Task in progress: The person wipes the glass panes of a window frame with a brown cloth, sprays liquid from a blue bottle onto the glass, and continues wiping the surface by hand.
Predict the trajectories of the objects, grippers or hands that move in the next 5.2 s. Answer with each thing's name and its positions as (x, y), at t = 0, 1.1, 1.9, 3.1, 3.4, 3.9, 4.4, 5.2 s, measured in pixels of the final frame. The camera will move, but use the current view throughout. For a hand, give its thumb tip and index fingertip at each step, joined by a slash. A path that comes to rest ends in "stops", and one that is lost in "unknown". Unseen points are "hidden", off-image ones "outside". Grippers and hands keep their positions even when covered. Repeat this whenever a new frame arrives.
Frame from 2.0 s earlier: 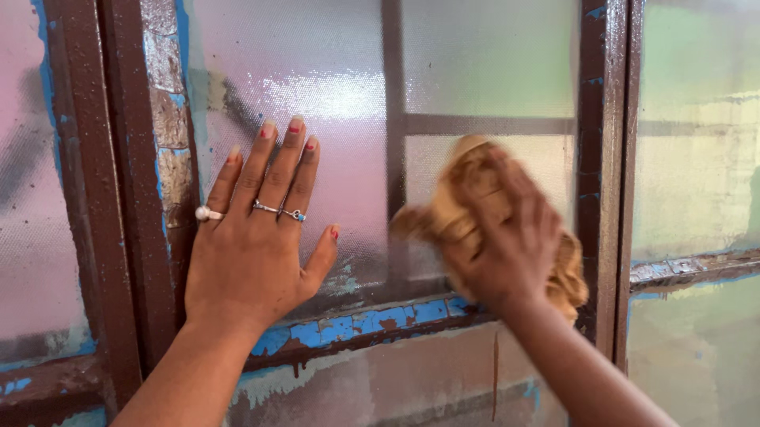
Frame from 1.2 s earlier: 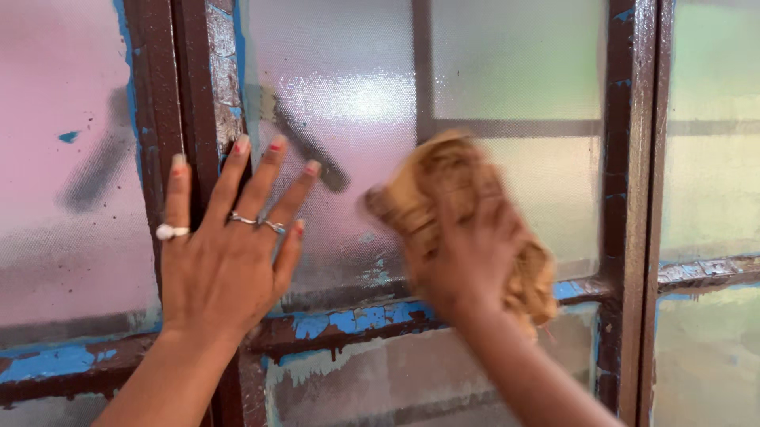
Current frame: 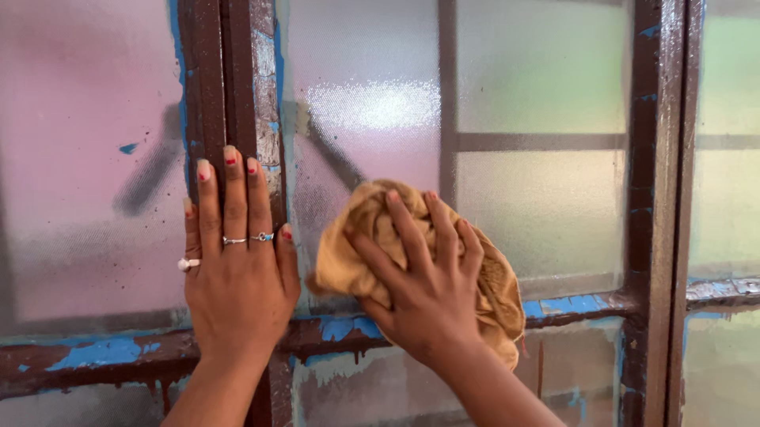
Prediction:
brown cloth: (413, 263) (486, 264) (509, 214) (457, 232) (529, 213) (509, 228) (515, 235) (452, 239)
left hand: (284, 227)/(249, 164) (278, 234)/(252, 167) (264, 242)/(254, 177) stops
right hand: (369, 292)/(367, 232) (433, 275)/(440, 222) (453, 206)/(478, 159) (411, 241)/(432, 184) (456, 205)/(486, 154) (436, 232)/(457, 177) (446, 240)/(459, 189) (406, 259)/(414, 200)

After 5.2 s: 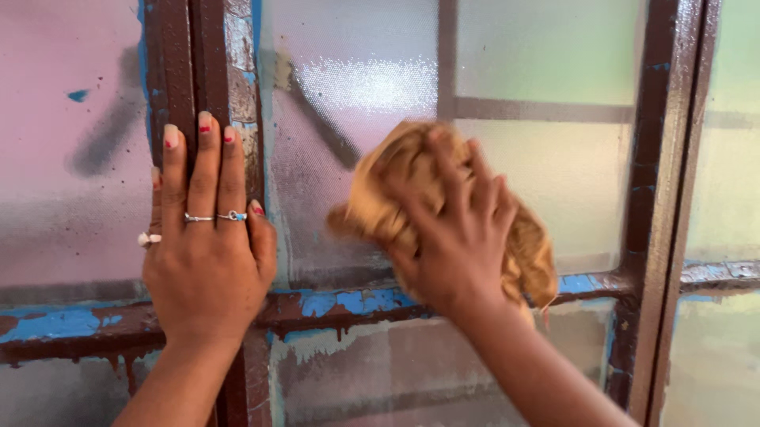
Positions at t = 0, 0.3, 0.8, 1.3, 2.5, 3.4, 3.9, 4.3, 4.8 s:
brown cloth: (445, 213) (507, 206) (514, 224) (495, 230) (483, 185) (508, 188) (510, 213) (504, 335) outside
left hand: (245, 206)/(232, 134) (243, 210)/(229, 137) (243, 209)/(231, 136) (245, 209)/(232, 136) (246, 215)/(230, 139) (293, 227)/(267, 150) (292, 226)/(269, 150) (348, 297)/(314, 237) outside
right hand: (396, 233)/(406, 170) (434, 211)/(455, 151) (442, 242)/(450, 181) (439, 252)/(435, 197) (410, 172)/(451, 99) (441, 173)/(471, 120) (441, 200)/(476, 148) (464, 316)/(481, 260) outside

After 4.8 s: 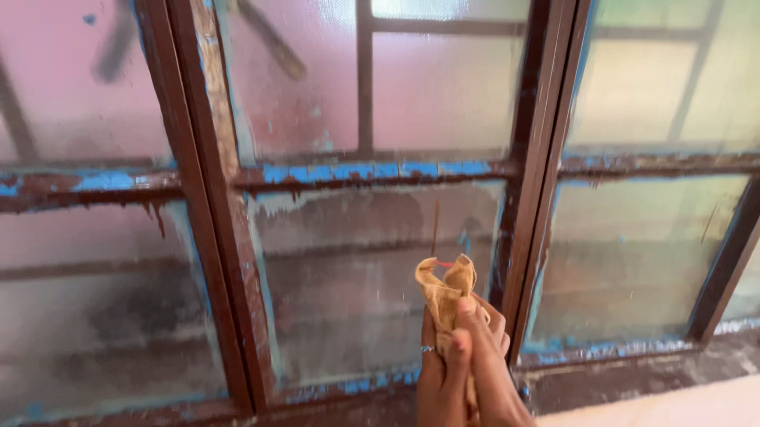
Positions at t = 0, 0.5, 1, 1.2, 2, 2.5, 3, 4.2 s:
brown cloth: (449, 308) (404, 415) outside outside (343, 403) (363, 364) (269, 181) (221, 135)
blue spray bottle: hidden (456, 376) (459, 370) (460, 373) (457, 382) (480, 376) (540, 260) (464, 73)
left hand: (467, 335)/(439, 292) (418, 409)/(402, 377) (413, 410)/(414, 342) (413, 420)/(415, 346) (395, 373)/(415, 326) (425, 369)/(439, 329) (310, 125)/(361, 49) (256, 78)/(286, 3)
right hand: (455, 303)/(464, 294) (482, 383)/(505, 353) (450, 375)/(467, 342) (450, 367)/(463, 347) (447, 381)/(466, 327) (456, 386)/(476, 327) (511, 270)/(522, 227) (439, 50)/(452, 35)

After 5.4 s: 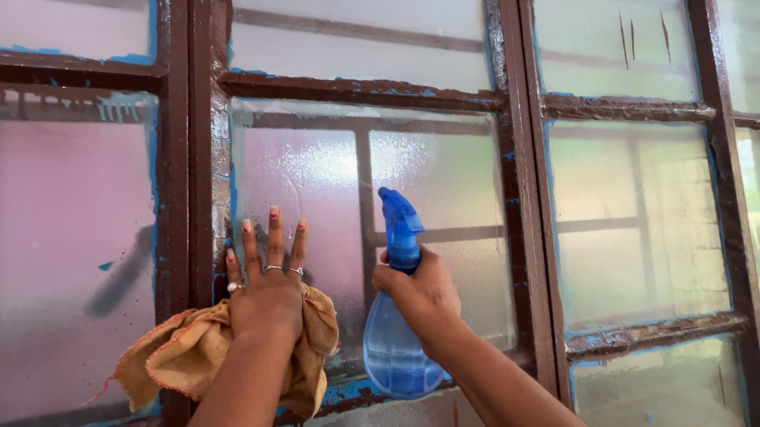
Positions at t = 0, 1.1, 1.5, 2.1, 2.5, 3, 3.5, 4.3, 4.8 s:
brown cloth: (226, 353) outside outside outside outside outside outside (448, 303) (466, 282)
blue spray bottle: (401, 302) outside outside outside outside outside outside outside hidden
left hand: (276, 292)/(301, 221) outside outside outside outside outside outside/(418, 359) (301, 278)/(304, 230) (301, 280)/(304, 229)
right hand: (380, 282)/(382, 266) outside outside outside outside outside outside/(462, 423) (421, 284)/(474, 255) (435, 280)/(474, 239)

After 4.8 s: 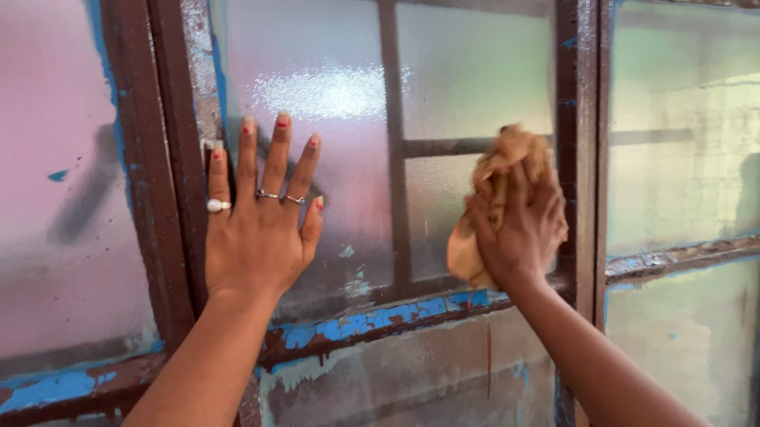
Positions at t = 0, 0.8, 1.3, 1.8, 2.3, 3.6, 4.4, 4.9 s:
brown cloth: (505, 204) (398, 208) (363, 194) (366, 189) (337, 202) (350, 210) (349, 191) (349, 209)
left hand: (316, 200)/(316, 136) (320, 198)/(309, 136) (407, 258)/(376, 151) (435, 224)/(423, 135) (391, 231)/(362, 171) (379, 226)/(384, 186) (378, 214)/(378, 172) (379, 229)/(380, 193)
right hand: (468, 202)/(516, 153) (359, 234)/(355, 178) (337, 224)/(382, 123) (450, 199)/(454, 145) (451, 198)/(447, 150) stops

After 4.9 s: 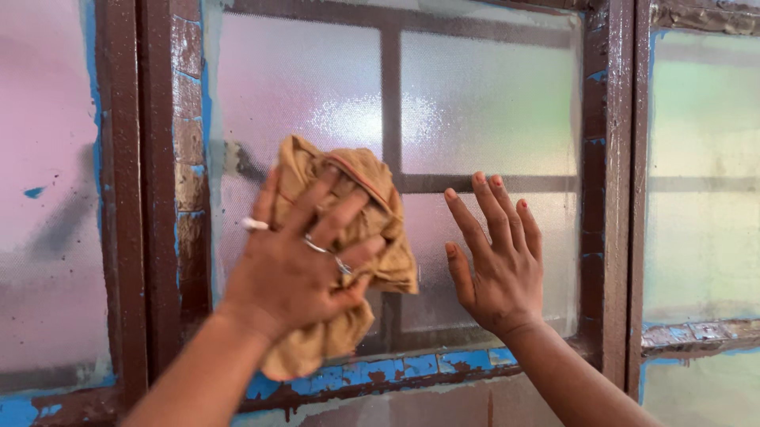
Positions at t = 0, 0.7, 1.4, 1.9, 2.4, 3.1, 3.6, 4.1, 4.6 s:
brown cloth: (335, 243) (324, 228) (323, 193) (312, 187) (333, 223) (323, 223) (320, 228) (341, 251) (322, 221)
left hand: (367, 267)/(369, 229) (379, 251)/(368, 221) (380, 229)/(375, 174) (376, 213)/(359, 166) (375, 238)/(372, 193) (375, 244)/(365, 207) (367, 327)/(371, 199) (367, 298)/(380, 243) (373, 276)/(375, 216)

